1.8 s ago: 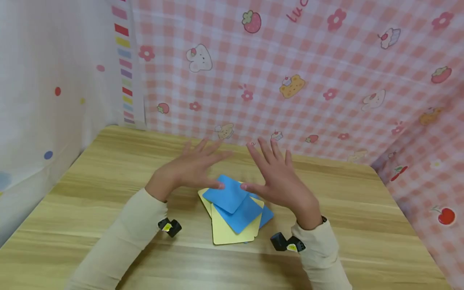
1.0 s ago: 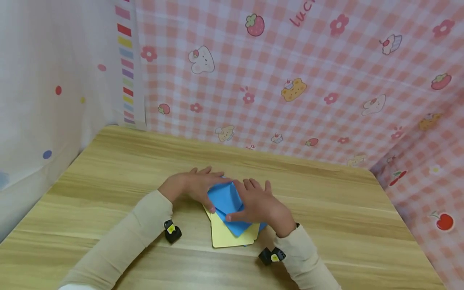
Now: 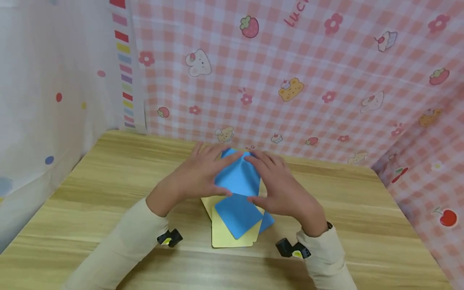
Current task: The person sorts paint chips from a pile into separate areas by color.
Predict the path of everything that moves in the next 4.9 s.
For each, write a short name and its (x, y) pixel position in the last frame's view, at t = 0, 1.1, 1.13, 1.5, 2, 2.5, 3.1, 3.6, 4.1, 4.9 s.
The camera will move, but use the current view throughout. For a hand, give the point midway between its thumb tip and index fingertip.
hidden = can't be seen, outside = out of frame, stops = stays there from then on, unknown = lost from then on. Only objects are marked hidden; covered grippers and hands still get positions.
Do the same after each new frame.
blue paint chip: (239, 173) (303, 197) (303, 197) (310, 209) (299, 222) (294, 225) (291, 233) stops
left hand: (236, 173) (298, 192) (299, 193) (309, 203) (295, 215) (291, 217) (297, 193) (291, 175) (262, 174) (242, 217)
right hand: (245, 177) (302, 194) (303, 195) (310, 205) (293, 217) (289, 220) (288, 194) (280, 176) (254, 173) (242, 195)

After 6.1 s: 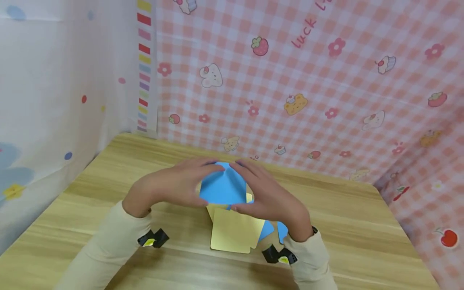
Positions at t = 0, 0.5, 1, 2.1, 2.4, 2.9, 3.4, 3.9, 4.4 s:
blue paint chip: (223, 185) (178, 164) (167, 190) (171, 189) stops
yellow paint chip: (232, 230) (232, 230) (232, 230) (232, 230) (232, 230) (232, 230) (237, 225) (235, 224) (240, 203)
left hand: (217, 183) (172, 165) (165, 189) (214, 173) (243, 178) (240, 185) (230, 221) (225, 224) (230, 204)
right hand: (229, 183) (187, 168) (171, 188) (212, 172) (241, 178) (247, 191) (242, 221) (239, 227) (246, 208)

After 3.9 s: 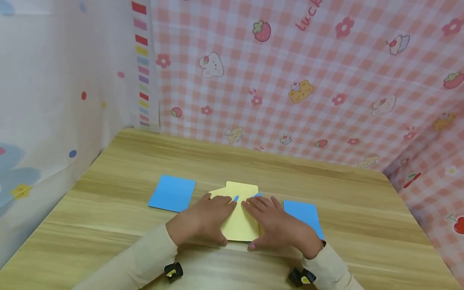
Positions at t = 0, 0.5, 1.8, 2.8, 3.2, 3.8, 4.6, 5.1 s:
yellow paint chip: (240, 220) (244, 201) (241, 198) (177, 173) (171, 183) (172, 194) (173, 203) (173, 203)
left hand: (231, 217) (234, 198) (230, 195) (172, 171) (169, 180) (172, 190) (228, 179) (251, 192)
right hand: (245, 220) (251, 201) (248, 199) (188, 176) (181, 184) (179, 194) (230, 180) (253, 193)

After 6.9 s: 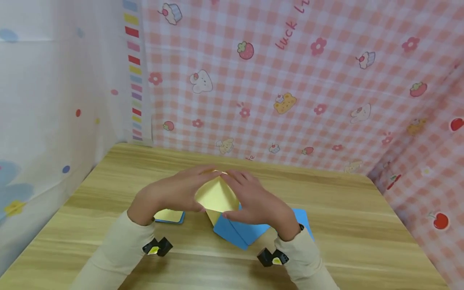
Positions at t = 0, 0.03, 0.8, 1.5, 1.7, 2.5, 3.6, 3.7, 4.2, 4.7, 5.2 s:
yellow paint chip: (218, 196) (215, 196) (156, 197) (157, 204) (168, 205) stops
blue paint chip: (252, 230) (252, 230) (252, 230) (252, 230) (252, 230) (252, 230) (251, 219) (251, 219) (248, 218) (245, 209) (240, 188)
left hand: (213, 188) (210, 188) (162, 195) (162, 202) (172, 193) (243, 190) (241, 212) (240, 213) (237, 215) (239, 205) (233, 183)
right hand: (221, 191) (218, 191) (169, 194) (168, 200) (176, 191) (237, 190) (242, 210) (241, 210) (240, 216) (243, 205) (245, 187)

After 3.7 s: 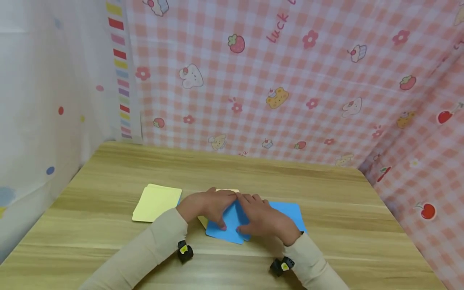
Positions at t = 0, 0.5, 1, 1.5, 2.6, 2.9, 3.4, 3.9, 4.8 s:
blue paint chip: (244, 217) (242, 216) (239, 208) (232, 189) (299, 208) (296, 219) (297, 225) stops
left hand: (233, 210) (231, 212) (233, 202) (226, 181) (283, 201) (280, 212) (277, 199) (230, 173) (216, 214)
right hand: (235, 207) (234, 213) (237, 202) (238, 184) (300, 201) (292, 211) (294, 201) (255, 184) (236, 215)

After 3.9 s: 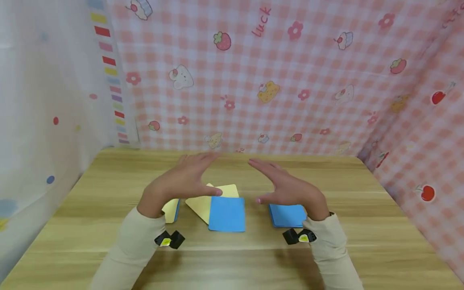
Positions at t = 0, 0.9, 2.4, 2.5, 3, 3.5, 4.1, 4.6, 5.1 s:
blue paint chip: (227, 214) (223, 214) (290, 188) (292, 191) (286, 207) (281, 210) stops
left hand: (224, 170) (215, 212) (277, 186) (277, 189) (274, 206) (264, 193) (201, 179) (209, 206) (211, 209)
right hand: (250, 179) (234, 211) (293, 188) (293, 191) (286, 204) (283, 199) (233, 190) (217, 195) (217, 198)

